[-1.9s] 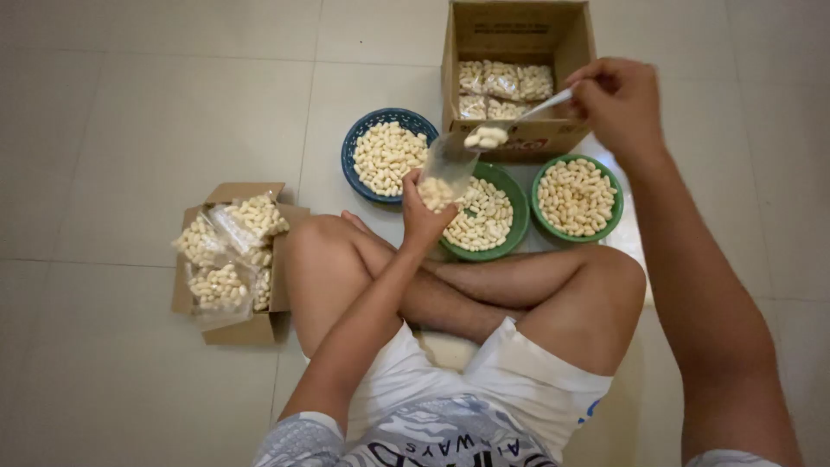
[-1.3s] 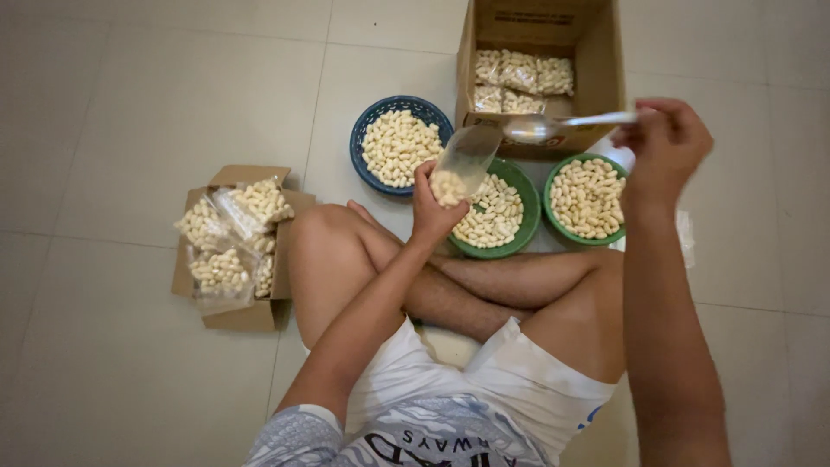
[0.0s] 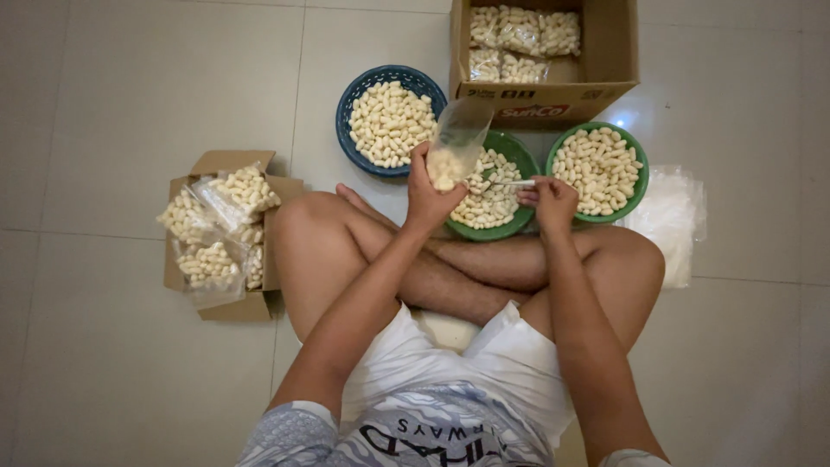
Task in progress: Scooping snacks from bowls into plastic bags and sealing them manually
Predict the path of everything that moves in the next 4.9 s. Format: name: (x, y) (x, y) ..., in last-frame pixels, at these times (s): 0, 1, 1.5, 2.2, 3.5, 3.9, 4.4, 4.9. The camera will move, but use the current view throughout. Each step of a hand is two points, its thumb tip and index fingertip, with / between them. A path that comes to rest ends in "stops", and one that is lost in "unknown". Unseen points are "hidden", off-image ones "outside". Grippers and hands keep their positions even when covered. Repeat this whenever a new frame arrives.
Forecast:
metal spoon: (503, 184) (587, 90) (512, 109) (531, 180) (533, 173) (559, 94) (511, 105) (552, 99)
clear plastic bag of snacks: (454, 149) (464, 150) (469, 152) (447, 158) (437, 157) (452, 165) stops
left hand: (461, 186)/(432, 142) (466, 185)/(445, 146) (469, 189)/(447, 149) (399, 146)/(460, 139) (413, 148)/(432, 147) (432, 148)/(453, 160) (435, 147)/(460, 158) (433, 148)/(455, 164)
right hand: (537, 179)/(531, 177) (673, 63)/(647, 62) (557, 86)/(545, 90) (569, 187)/(566, 180) (584, 164)/(574, 161) (630, 64)/(615, 64) (566, 61)/(551, 65) (637, 82)/(620, 80)

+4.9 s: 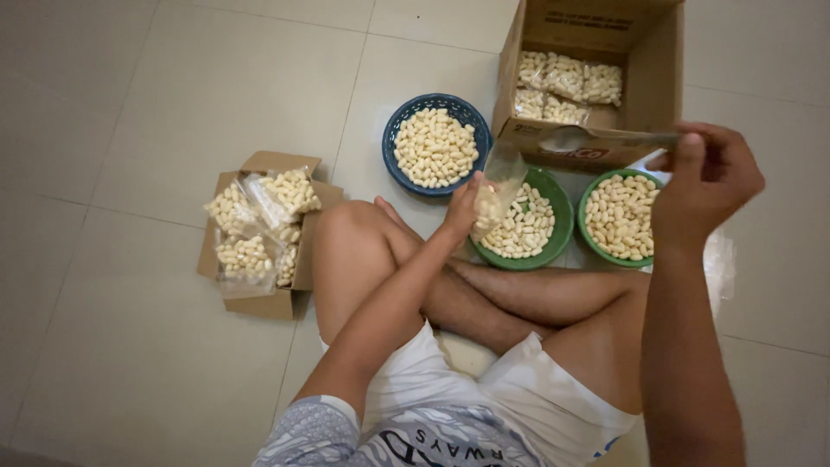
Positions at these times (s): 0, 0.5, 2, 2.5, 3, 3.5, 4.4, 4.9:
metal spoon: (610, 139) (547, 216) (621, 149) (573, 144) (551, 156) (599, 152) (558, 230) (558, 230)
clear plastic bag of snacks: (495, 193) (496, 193) (496, 197) (496, 197) (498, 195) (492, 196) (514, 190) (533, 201)
left hand: (476, 173)/(494, 191) (477, 174)/(494, 188) (485, 173)/(474, 198) (478, 169)/(490, 172) (486, 167)/(496, 180) (481, 164)/(488, 176) (483, 175)/(504, 185) (529, 230)/(519, 192)
right hand: (696, 132)/(678, 128) (584, 214)/(581, 212) (693, 140)/(676, 135) (638, 120)/(623, 119) (596, 134)/(591, 129) (663, 153)/(654, 149) (502, 225)/(540, 193) (533, 217)/(536, 195)

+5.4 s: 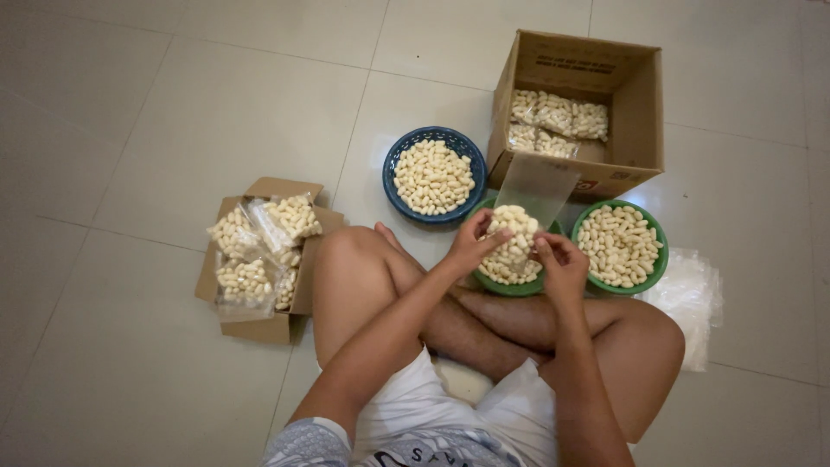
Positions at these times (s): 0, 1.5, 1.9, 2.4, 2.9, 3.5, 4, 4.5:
clear plastic bag of snacks: (521, 221) (519, 248) (514, 254) (521, 254) (512, 260) (503, 265) stops
left hand: (509, 231)/(499, 212) (514, 236)/(511, 240) (504, 230)/(505, 245) (520, 250)/(515, 236) (505, 260)/(501, 247) (498, 248)/(490, 236) (497, 259)/(490, 239) (497, 262)/(488, 238)
right hand: (538, 239)/(542, 233) (535, 241)/(536, 239) (542, 240)/(535, 242) (522, 258)/(533, 264) (522, 259)/(520, 260) (512, 263)/(514, 263) stops

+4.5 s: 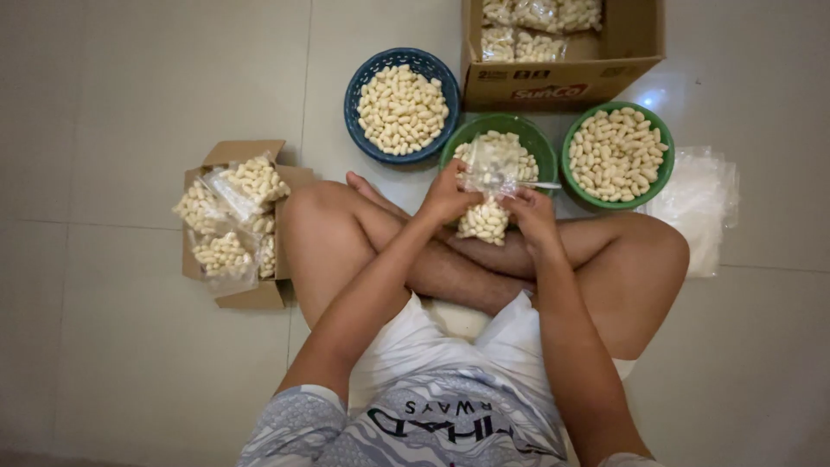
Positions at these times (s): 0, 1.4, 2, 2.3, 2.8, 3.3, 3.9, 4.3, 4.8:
clear plastic bag of snacks: (486, 201) (485, 195) (483, 198) (477, 195) (501, 178) (498, 183) (500, 182) (503, 181) (511, 174)
left hand: (484, 195)/(472, 170) (464, 172)/(464, 156) (462, 160)/(458, 147) (460, 154)/(453, 145) (500, 190)/(484, 159) (495, 189)/(480, 162) (499, 206)/(483, 154) (498, 203)/(486, 150) (501, 188)/(495, 182)
right hand: (498, 197)/(503, 189) (518, 181)/(517, 185) (471, 216)/(494, 169) (468, 221)/(492, 179) (497, 191)/(513, 170) (519, 172)/(510, 183) (505, 178)/(513, 186) (521, 175)/(526, 174) (529, 172)/(535, 165)

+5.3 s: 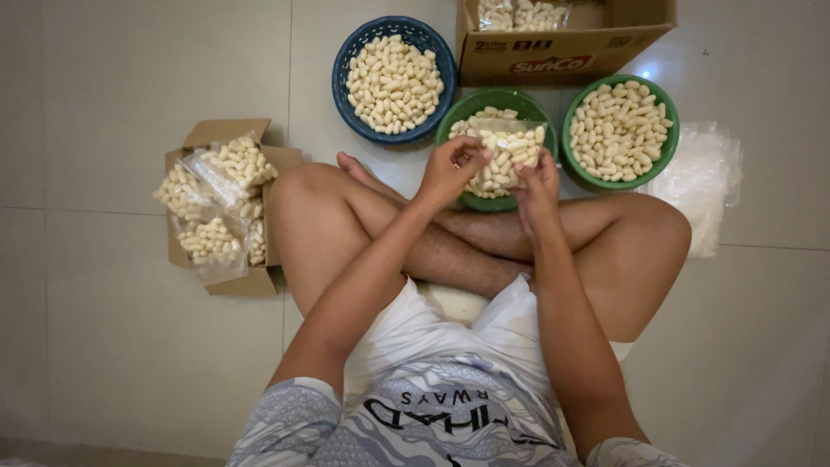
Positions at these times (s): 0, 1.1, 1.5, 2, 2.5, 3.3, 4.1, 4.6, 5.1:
clear plastic bag of snacks: (506, 156) (519, 162) (516, 167) (509, 168) (499, 170) (486, 151) (476, 138) (503, 135) (631, 1)
left hand: (488, 154)/(484, 145) (497, 179)/(491, 166) (501, 182)/(492, 165) (495, 165)/(484, 164) (496, 158)/(475, 139) (479, 142)/(463, 119) (474, 141)/(445, 107) (475, 139)/(449, 108) (488, 133)/(488, 138)
right hand: (516, 162)/(528, 148) (506, 158)/(525, 149) (507, 160)/(522, 156) (513, 153)/(517, 149) (498, 165)/(503, 154) (488, 184)/(519, 134) (518, 161)/(519, 162) (513, 135)/(536, 120) outside

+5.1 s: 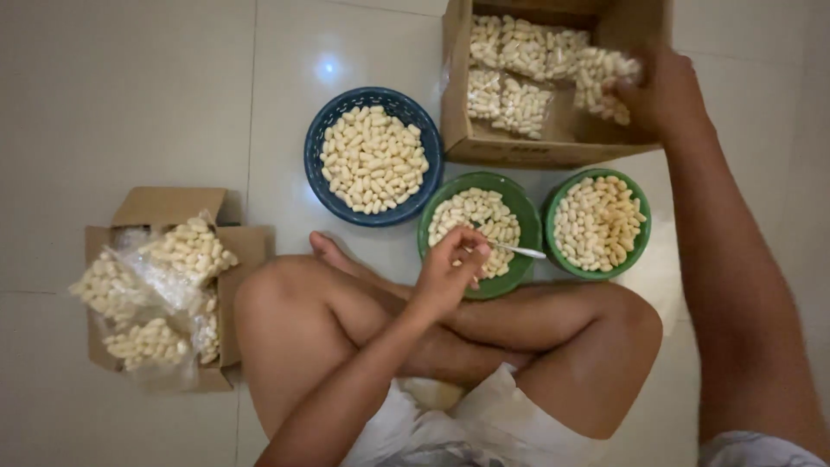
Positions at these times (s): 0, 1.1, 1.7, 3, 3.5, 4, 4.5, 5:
clear plastic bag of snacks: (603, 83) (587, 116) (607, 136) stops
empty clear plastic bag: hidden hidden hidden hidden hidden hidden (682, 301) (709, 334)
left hand: (486, 248)/(484, 250) (491, 248)/(487, 258) (493, 255)/(489, 263) (548, 288)/(548, 276) (551, 301)/(545, 295) (505, 294)/(501, 290) (499, 300)/(494, 297) (503, 302)/(503, 298)
right hand: (614, 86)/(628, 50) (534, 153)/(520, 155) (562, 105)/(555, 100) (551, 282)/(545, 266) (561, 321)/(570, 301) (666, 325)/(684, 315) (677, 335)/(678, 331) (756, 345)/(758, 346)

